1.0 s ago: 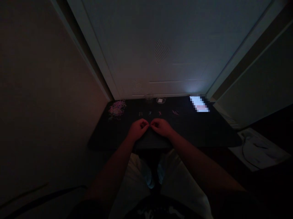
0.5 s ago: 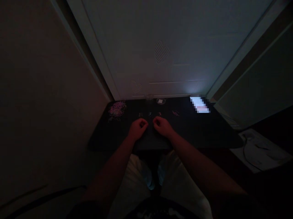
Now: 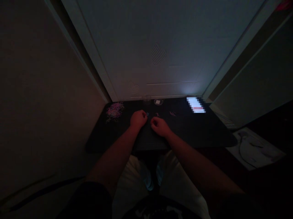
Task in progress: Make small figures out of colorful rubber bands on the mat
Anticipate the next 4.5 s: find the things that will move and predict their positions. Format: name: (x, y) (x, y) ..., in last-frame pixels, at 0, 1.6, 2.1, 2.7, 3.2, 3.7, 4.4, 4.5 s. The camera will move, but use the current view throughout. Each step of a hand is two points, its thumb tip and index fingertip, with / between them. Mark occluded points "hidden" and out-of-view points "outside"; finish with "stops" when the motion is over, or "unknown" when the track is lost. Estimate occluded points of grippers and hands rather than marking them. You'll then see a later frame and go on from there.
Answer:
small bluish rubber band: hidden hidden hidden (107, 121) (128, 120) (149, 123) (151, 125) (151, 125)
left hand: (146, 116)/(146, 116) (109, 112)/(109, 114) (111, 122)/(111, 121) (106, 122)/(106, 123) (128, 122)/(127, 121) (149, 125)/(145, 124) (150, 127)/(147, 127) (150, 127)/(147, 126)
right hand: (152, 125)/(151, 125) (156, 121)/(160, 126) (155, 121)/(160, 125) (155, 120)/(160, 126) (153, 122)/(158, 127) (151, 125)/(150, 123) (152, 125)/(152, 126) (152, 125)/(152, 126)

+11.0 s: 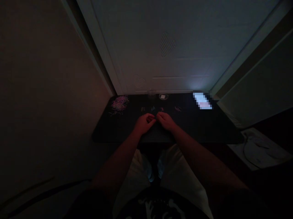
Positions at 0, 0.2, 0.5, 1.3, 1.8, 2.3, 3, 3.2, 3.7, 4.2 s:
right hand: (157, 116)/(159, 120) (157, 116)/(159, 121) (157, 117)/(158, 120) (157, 116)/(158, 117) (156, 118)/(156, 119) (160, 113)/(160, 115) (157, 116)/(158, 118) (157, 118)/(158, 119) (160, 113)/(161, 115) (158, 115)/(160, 117)

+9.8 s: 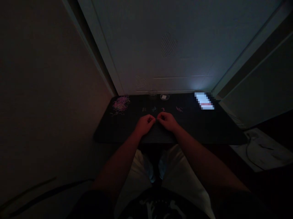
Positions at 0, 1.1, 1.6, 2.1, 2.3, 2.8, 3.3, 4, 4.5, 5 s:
small bluish rubber band: (157, 119) (156, 118) (156, 118) (156, 119) (156, 119) (156, 119) (155, 120) (155, 119) (154, 112) (153, 108)
left hand: (155, 121)/(154, 122) (154, 120)/(155, 121) (154, 120)/(154, 121) (154, 121)/(154, 122) (154, 121)/(154, 122) (154, 121)/(154, 122) (154, 121)/(154, 122) (154, 120)/(153, 121) (153, 114)/(153, 113) (153, 109)/(152, 109)
right hand: (158, 120)/(158, 121) (158, 119)/(157, 121) (158, 119)/(158, 120) (163, 113)/(164, 114) (159, 116)/(159, 116) (160, 115)/(160, 117) (157, 119)/(157, 120) (162, 113)/(163, 116) stops

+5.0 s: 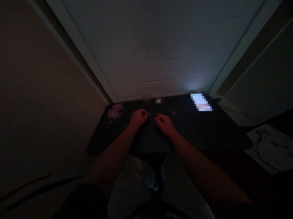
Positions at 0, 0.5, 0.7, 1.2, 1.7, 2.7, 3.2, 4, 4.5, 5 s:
left hand: (148, 115)/(147, 115) (147, 117)/(148, 115) (145, 115)/(145, 114) (123, 126)/(121, 131) (125, 130)/(123, 127) (125, 128)/(119, 123) (123, 128)/(115, 121) (123, 128)/(118, 124) (122, 128)/(118, 125) (120, 128)/(116, 123)

